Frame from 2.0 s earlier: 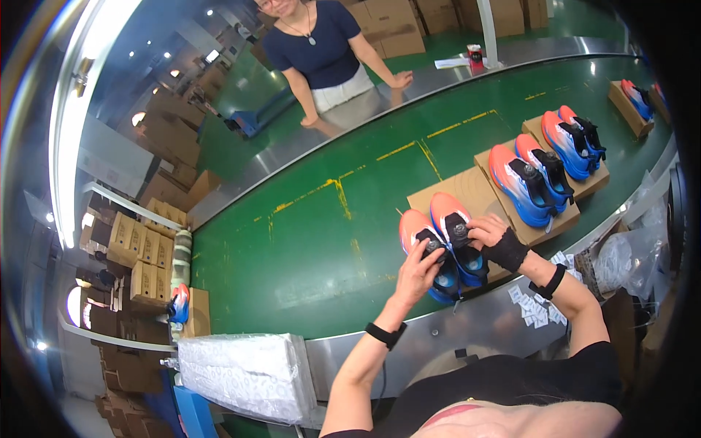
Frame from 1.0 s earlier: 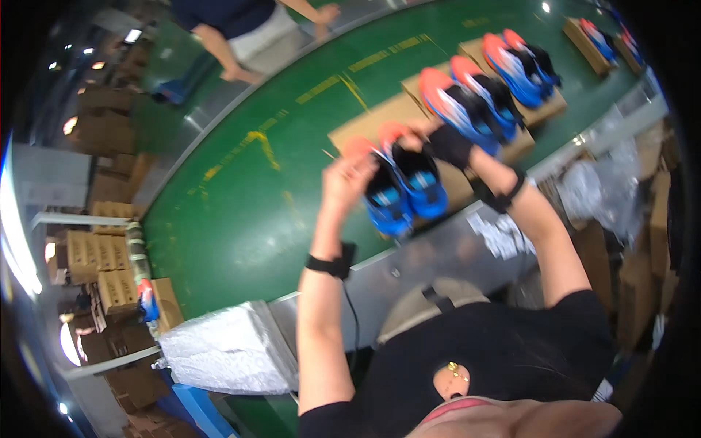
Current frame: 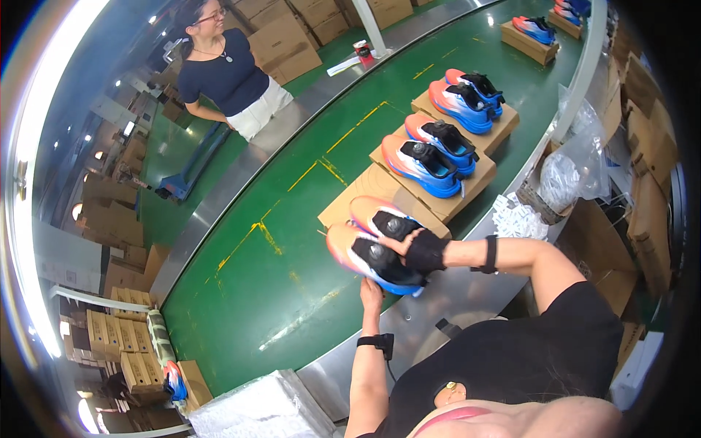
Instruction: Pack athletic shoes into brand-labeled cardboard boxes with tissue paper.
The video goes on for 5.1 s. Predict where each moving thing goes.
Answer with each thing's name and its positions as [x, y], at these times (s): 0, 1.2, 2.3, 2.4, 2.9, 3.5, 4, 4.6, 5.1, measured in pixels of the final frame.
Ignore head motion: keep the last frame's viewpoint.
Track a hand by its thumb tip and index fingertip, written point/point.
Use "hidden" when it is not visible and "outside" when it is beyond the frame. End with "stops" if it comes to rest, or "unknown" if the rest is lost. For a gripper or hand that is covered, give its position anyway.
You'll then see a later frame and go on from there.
coral and blue athletic shoe: [372, 260] [447, 326] stops
coral and blue athletic shoe: [391, 224] [443, 298] stops
brown 361° kids shoe box: [381, 208] [388, 204] [370, 250] stops
small white desiccant packet: hidden hidden [418, 251] [376, 260] [362, 253] [362, 253] hidden hidden hidden
white patterned tissue sheet: hidden hidden hidden hidden hidden [253, 413] [356, 220] [405, 205] [395, 225]
left hand: [371, 271]/[373, 273] [365, 265]/[353, 258] [273, 390]/[268, 390] [271, 404]/[268, 406] [295, 416]/[291, 419] [239, 410]/[235, 402] [387, 233]/[357, 218] [338, 300]/[335, 291] [322, 304]/[307, 316]
right hand: [407, 262]/[388, 243] [444, 231]/[446, 197] [433, 255]/[426, 246] [391, 275]/[380, 259] [391, 305]/[395, 299] [387, 307]/[382, 296] [421, 208]/[424, 204] [493, 151]/[508, 151] [502, 153]/[517, 153]

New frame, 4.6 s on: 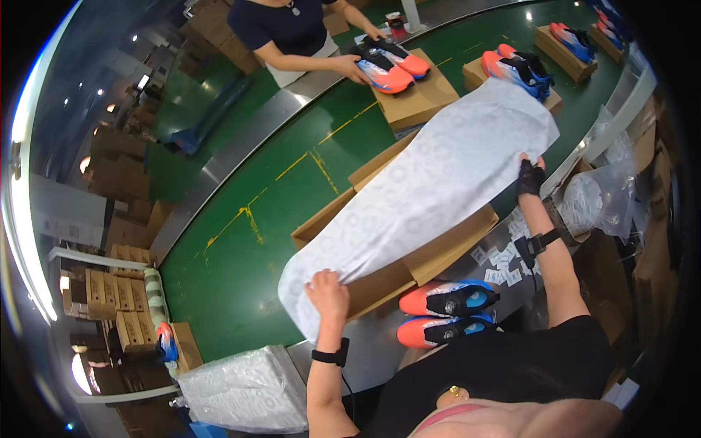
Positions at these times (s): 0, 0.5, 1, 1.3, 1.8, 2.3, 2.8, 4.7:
coral and blue athletic shoe: [444, 331] [444, 331] [446, 338] [425, 331] [366, 247] hidden hidden hidden
brown 361° kids shoe box: [383, 263] [383, 263] [383, 263] [383, 263] [383, 263] [383, 263] [383, 263] [361, 248]
white patterned tissue sheet: [422, 197] [409, 215] [414, 203] [395, 203] [387, 225] [395, 214] [384, 229] hidden
left hand: [339, 286]/[337, 276] [322, 285]/[305, 293] [361, 283]/[360, 281] [327, 288]/[325, 286] [298, 302]/[298, 294] [376, 258]/[357, 239] [370, 269]/[349, 249] [328, 286]/[340, 288]
right hand: [521, 156]/[536, 158] [530, 160]/[545, 163] [466, 339]/[461, 320] [452, 335]/[439, 311] [374, 250]/[382, 233] [427, 250]/[427, 222] [469, 316]/[445, 291] [409, 274]/[390, 263]

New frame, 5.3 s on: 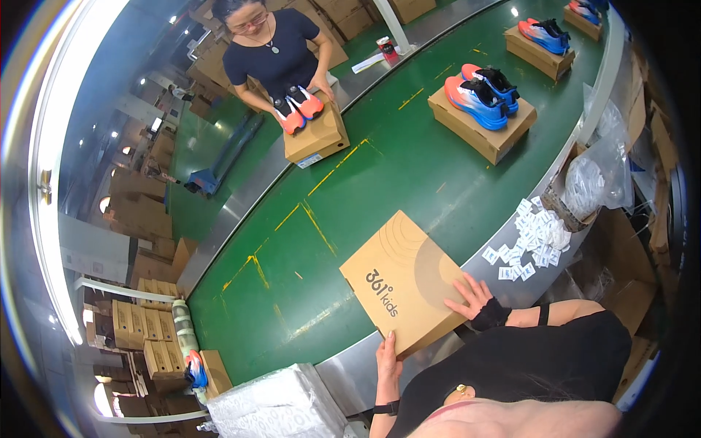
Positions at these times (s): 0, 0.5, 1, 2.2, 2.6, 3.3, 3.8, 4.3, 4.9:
brown 361° kids shoe box: [405, 283] [390, 278] [402, 279] hidden hidden hidden hidden hidden hidden
brown 361° kids shoe box: [482, 118] [482, 118] [482, 118] [482, 118] [482, 118] [410, 238] [359, 242] [374, 220] [387, 241]
coral and blue athletic shoe: [475, 102] [475, 102] [475, 102] [475, 102] [397, 230] [393, 235] [447, 337] stops
coral and blue athletic shoe: [491, 87] [491, 87] [491, 87] [491, 87] [424, 208] [417, 203] [432, 299] [431, 310] [431, 310]
left hand: [391, 333]/[399, 332] [380, 329]/[386, 325] [384, 336]/[387, 323] [361, 275]/[351, 263] [401, 233]/[397, 222] [400, 272]/[388, 272] [350, 278]/[346, 278] [399, 246]/[380, 242] [352, 316]/[344, 305]
right hand: [465, 306]/[448, 300] [453, 296]/[434, 291] [481, 213]/[486, 190] [437, 236]/[437, 236] [430, 216]/[426, 207] [419, 250]/[407, 224] [470, 317]/[445, 320] [433, 273]/[420, 243] [488, 240]/[487, 223]

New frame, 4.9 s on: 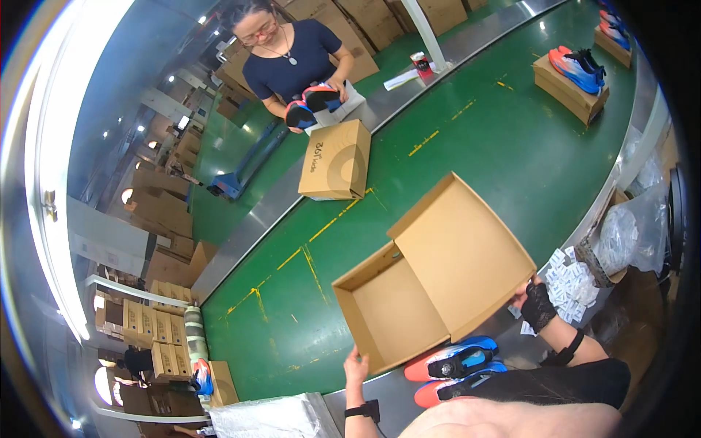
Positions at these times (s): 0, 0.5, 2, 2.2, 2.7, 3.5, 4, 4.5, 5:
brown 361° kids shoe box: [411, 293] [424, 285] [405, 315] stops
coral and blue athletic shoe: [455, 389] [455, 389] [455, 389] [455, 389] [455, 389] [455, 389] [455, 389] [384, 350] hidden
white patterned tissue sheet: hidden hidden [283, 422] [283, 423] [289, 417] [456, 288] [445, 275] [421, 279] [411, 292]
left hand: [365, 353]/[358, 341] [383, 344]/[375, 331] [296, 430]/[285, 430] [291, 436]/[284, 434] [293, 400]/[279, 383] [356, 364]/[330, 366] [357, 340]/[362, 342] [319, 337]/[318, 336] [343, 314]/[350, 306]
right hand: [514, 291]/[515, 271] [523, 314]/[524, 308] [422, 335]/[433, 338] [423, 346]/[431, 345] [397, 383]/[376, 363] [554, 193]/[556, 195] [490, 367]/[491, 358] [420, 369]/[424, 358] [388, 336]/[381, 316]

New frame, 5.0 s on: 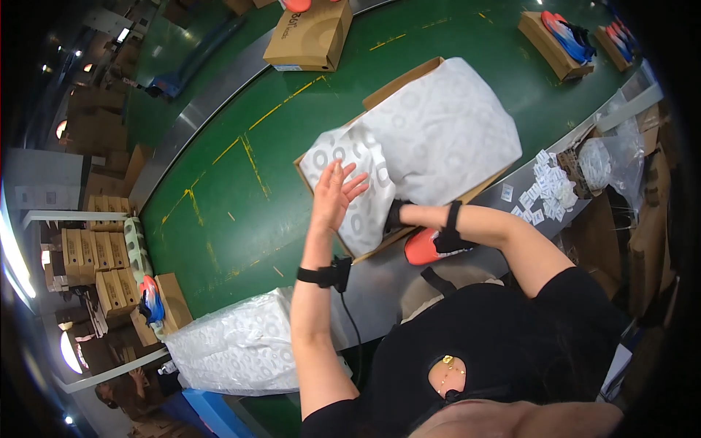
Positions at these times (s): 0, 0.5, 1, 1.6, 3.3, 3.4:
brown 361° kids shoe box: [372, 186] [372, 186] [372, 186] [376, 178] [402, 185] [399, 186]
coral and blue athletic shoe: [440, 243] [440, 243] [414, 257] [373, 179] hidden hidden
white patterned tissue sheet: [416, 142] [395, 157] [412, 146] [412, 146] hidden hidden
left hand: [327, 180]/[332, 173] [380, 222]/[359, 194] [426, 273]/[406, 240] [373, 182]/[384, 195] [378, 229]/[372, 228] [373, 227]/[368, 226]
right hand: [362, 220]/[351, 198] [456, 225]/[445, 200] [455, 251]/[430, 232] [442, 214]/[439, 211] [423, 240]/[412, 221] [425, 235]/[416, 213]

